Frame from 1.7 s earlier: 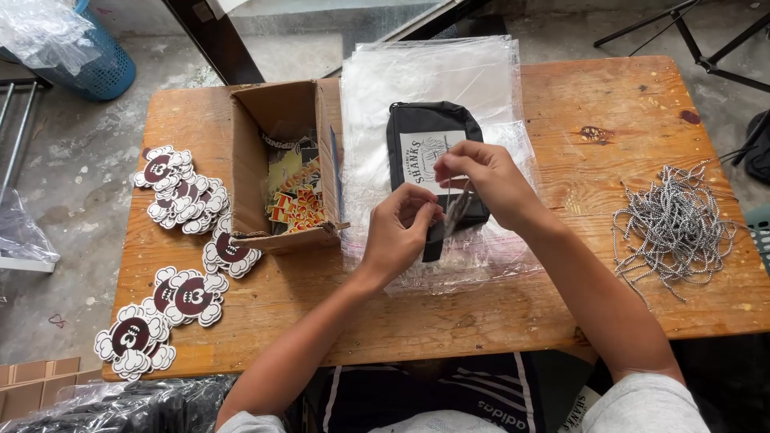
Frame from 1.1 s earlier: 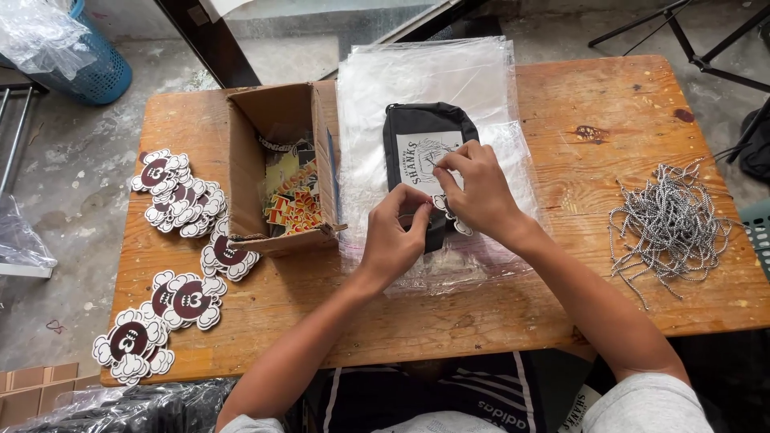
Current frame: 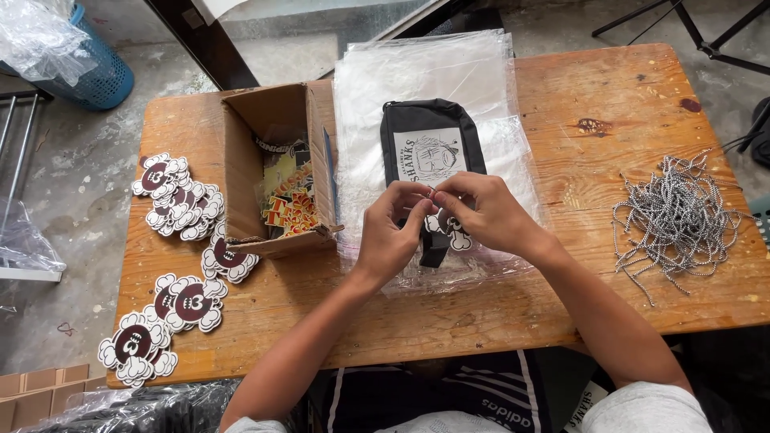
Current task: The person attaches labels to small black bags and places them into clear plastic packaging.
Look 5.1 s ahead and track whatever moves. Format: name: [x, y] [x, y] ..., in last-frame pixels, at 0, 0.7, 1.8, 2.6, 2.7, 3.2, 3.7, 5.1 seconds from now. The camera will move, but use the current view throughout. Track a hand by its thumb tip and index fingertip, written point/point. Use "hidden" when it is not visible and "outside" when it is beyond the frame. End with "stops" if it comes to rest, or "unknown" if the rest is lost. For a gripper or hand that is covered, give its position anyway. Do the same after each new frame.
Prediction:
left hand: [429, 201]/[432, 190] [427, 195]/[420, 186] [428, 204]/[439, 194] [419, 201]/[424, 208] [422, 201]/[425, 209] [437, 205]/[440, 204] [430, 207]/[432, 210] [427, 206]/[430, 210]
right hand: [435, 197]/[428, 202] [431, 199]/[424, 191] [441, 197]/[432, 200] [442, 203]/[445, 201] [439, 208]/[443, 208] [441, 196]/[437, 201] [436, 208]/[433, 201] [437, 206]/[437, 206]

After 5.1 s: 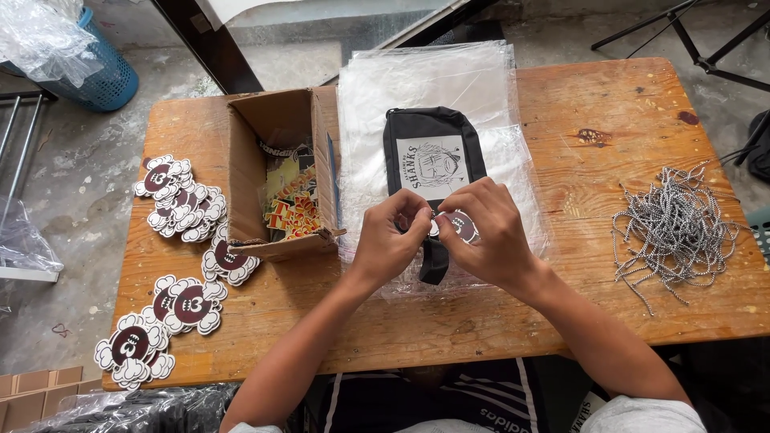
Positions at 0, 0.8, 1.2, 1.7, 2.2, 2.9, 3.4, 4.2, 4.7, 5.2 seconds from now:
black pouch with white Shanks patch: [433, 166] [433, 166] [433, 166] [433, 166] [433, 171] [434, 179] [519, 233] [553, 327] [531, 329] [504, 242]
skull and crossbones tag: [460, 226] [446, 221] [445, 223] [451, 215] [439, 188] [450, 184] [529, 253] [574, 344] [544, 341] [507, 245]
black and white string: [436, 215] [437, 213] [434, 212] [435, 236] [430, 223] [458, 220] [526, 308] [591, 402] [566, 398] [507, 286]
clear plastic bag: [434, 168] [434, 168] [434, 168] [434, 168] [434, 168] [434, 168] [434, 168] [438, 176] [452, 177] [469, 196]
left hand: [430, 212]/[434, 216] [429, 211]/[432, 212] [428, 214]/[430, 216] [426, 217]/[425, 215] [419, 203]/[389, 177] [440, 185]/[427, 187] [466, 244]/[458, 265] [427, 262]/[423, 260] [433, 239]/[427, 245] [465, 268]/[459, 267]
right hand: [441, 213]/[440, 213] [446, 206]/[441, 206] [448, 206]/[440, 209] [458, 251]/[447, 208] [468, 202]/[487, 174] [481, 186]/[504, 168] [557, 285]/[564, 247] [619, 378]/[616, 334] [593, 370]/[575, 330] [538, 271]/[532, 252]

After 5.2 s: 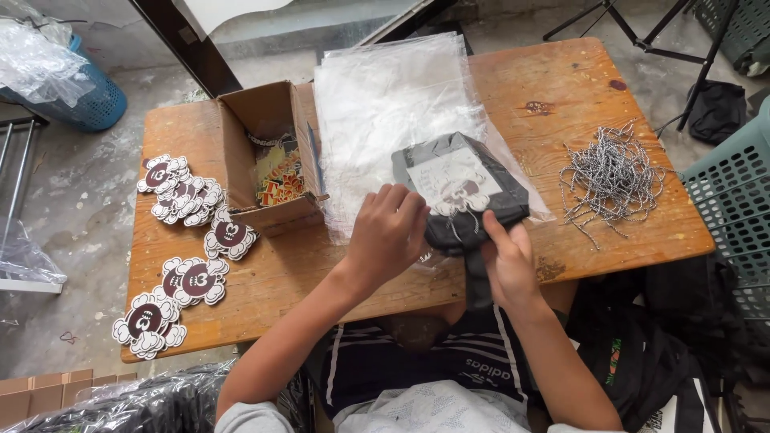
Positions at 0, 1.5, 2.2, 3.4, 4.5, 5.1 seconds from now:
black pouch with white Shanks patch: [458, 190] [437, 134] [439, 139] [437, 147] stops
skull and crossbones tag: [461, 192] [430, 127] [433, 136] [433, 159] stops
clear plastic bag: [427, 156] [433, 155] [418, 152] [410, 167] stops
left hand: [425, 210]/[420, 209] [384, 199]/[380, 203] [346, 244]/[345, 235] [371, 252]/[367, 223] [321, 229]/[298, 205] [320, 223]/[289, 192]
right hand: [488, 211]/[485, 199] [460, 154]/[443, 151] [443, 206]/[461, 174] [459, 224]/[459, 176] [280, 130]/[280, 133] [244, 94]/[248, 97]

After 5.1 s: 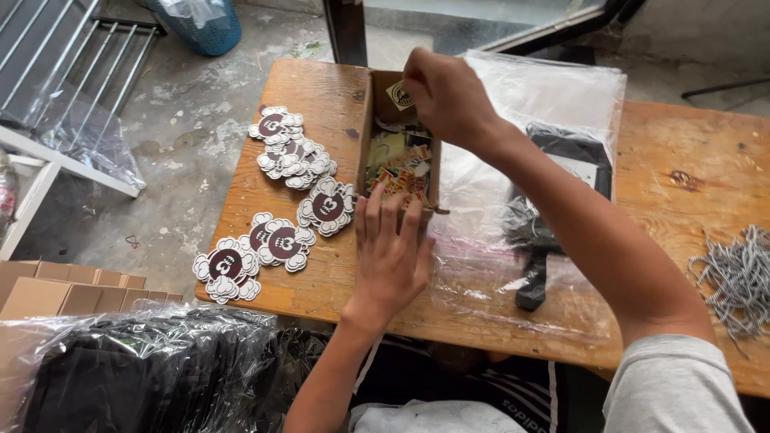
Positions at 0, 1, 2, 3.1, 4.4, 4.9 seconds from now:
black pouch with white Shanks patch: [563, 180] [563, 180] [563, 180] [563, 180] [568, 211] [577, 202]
clear plastic bag: [532, 204] [551, 205] [534, 212] [537, 194] [540, 187] [548, 187]
small pale sticker: [401, 95] hidden [582, 234] [582, 234] [591, 241] hidden
left hand: [433, 238]/[420, 200] [566, 275]/[568, 272] [450, 302]/[463, 278] [467, 252]/[462, 255] [519, 276]/[556, 254] [552, 247]/[594, 225]
right hand: [407, 84]/[410, 88] [548, 336]/[561, 285] [586, 364]/[601, 347] [649, 269]/[637, 279] [639, 236]/[626, 254] [567, 249]/[589, 219]

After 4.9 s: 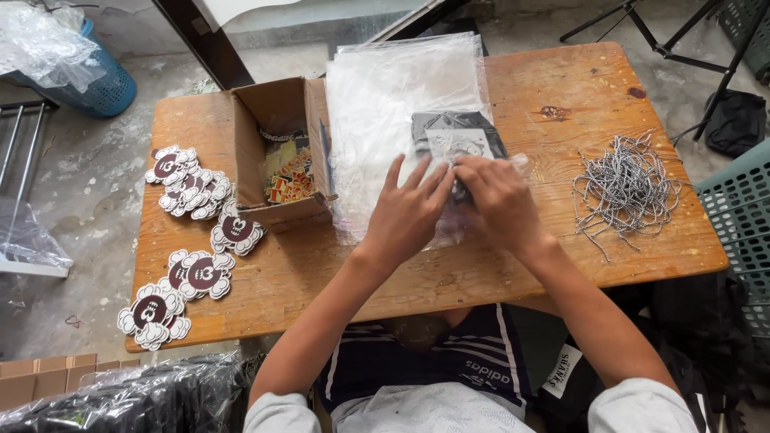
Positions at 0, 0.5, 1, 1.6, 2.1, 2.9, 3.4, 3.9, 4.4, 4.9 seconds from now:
black pouch with white Shanks patch: [457, 156] [437, 225] [258, 399] outside outside hidden hidden hidden hidden hidden
clear plastic bag: [431, 150] [454, 201] [262, 366] [242, 426] [238, 426] hidden hidden hidden hidden hidden
black pouch with white Shanks patch: hidden hidden hidden hidden hidden hidden [583, 379] [633, 399] [598, 296] [478, 216]
left hand: [433, 202]/[456, 171] [358, 221]/[344, 185] [191, 424]/[170, 426] outside outside [532, 368]/[527, 368] [596, 376]/[614, 369] [661, 378]/[681, 338] [584, 293]/[590, 257] [415, 179]/[403, 156]
right hand: [451, 200]/[455, 167] [517, 211]/[509, 194] [333, 361]/[311, 339] [241, 381]/[242, 361] [234, 383]/[232, 363] [588, 354]/[584, 351] [588, 400]/[600, 393] [661, 412]/[669, 403] [672, 329]/[734, 306] [527, 198]/[538, 169]

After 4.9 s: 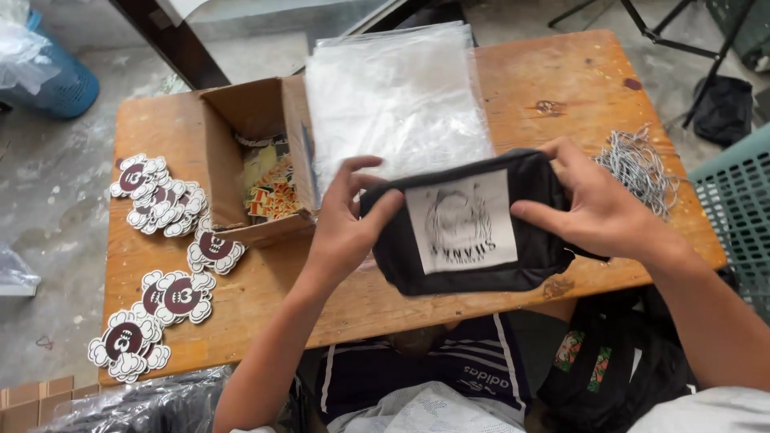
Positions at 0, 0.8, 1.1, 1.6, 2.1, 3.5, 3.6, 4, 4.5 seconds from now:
black pouch with white Shanks patch: [467, 224] [407, 175] stops
black and white string: hidden hidden hidden [639, 100] hidden hidden hidden [440, 163] [421, 167]
skull and crossbones tag: [182, 296] [182, 296] [182, 296] [182, 296] [182, 296] [308, 314] [343, 289] [412, 196] [393, 189]
left hand: [398, 194]/[385, 167] [422, 206]/[397, 151] [475, 228]/[473, 194] [446, 254]/[454, 234] [285, 306]/[293, 296] [239, 364]/[278, 325] [308, 320]/[323, 296] [419, 190]/[406, 189] [401, 183]/[389, 193]
right hand: [518, 209]/[529, 177] [540, 184]/[544, 195] [580, 154]/[585, 157] [663, 74]/[655, 79] [537, 92]/[519, 98] [304, 349]/[274, 300] [344, 321]/[320, 268] [446, 172]/[426, 150] [440, 162]/[441, 154]

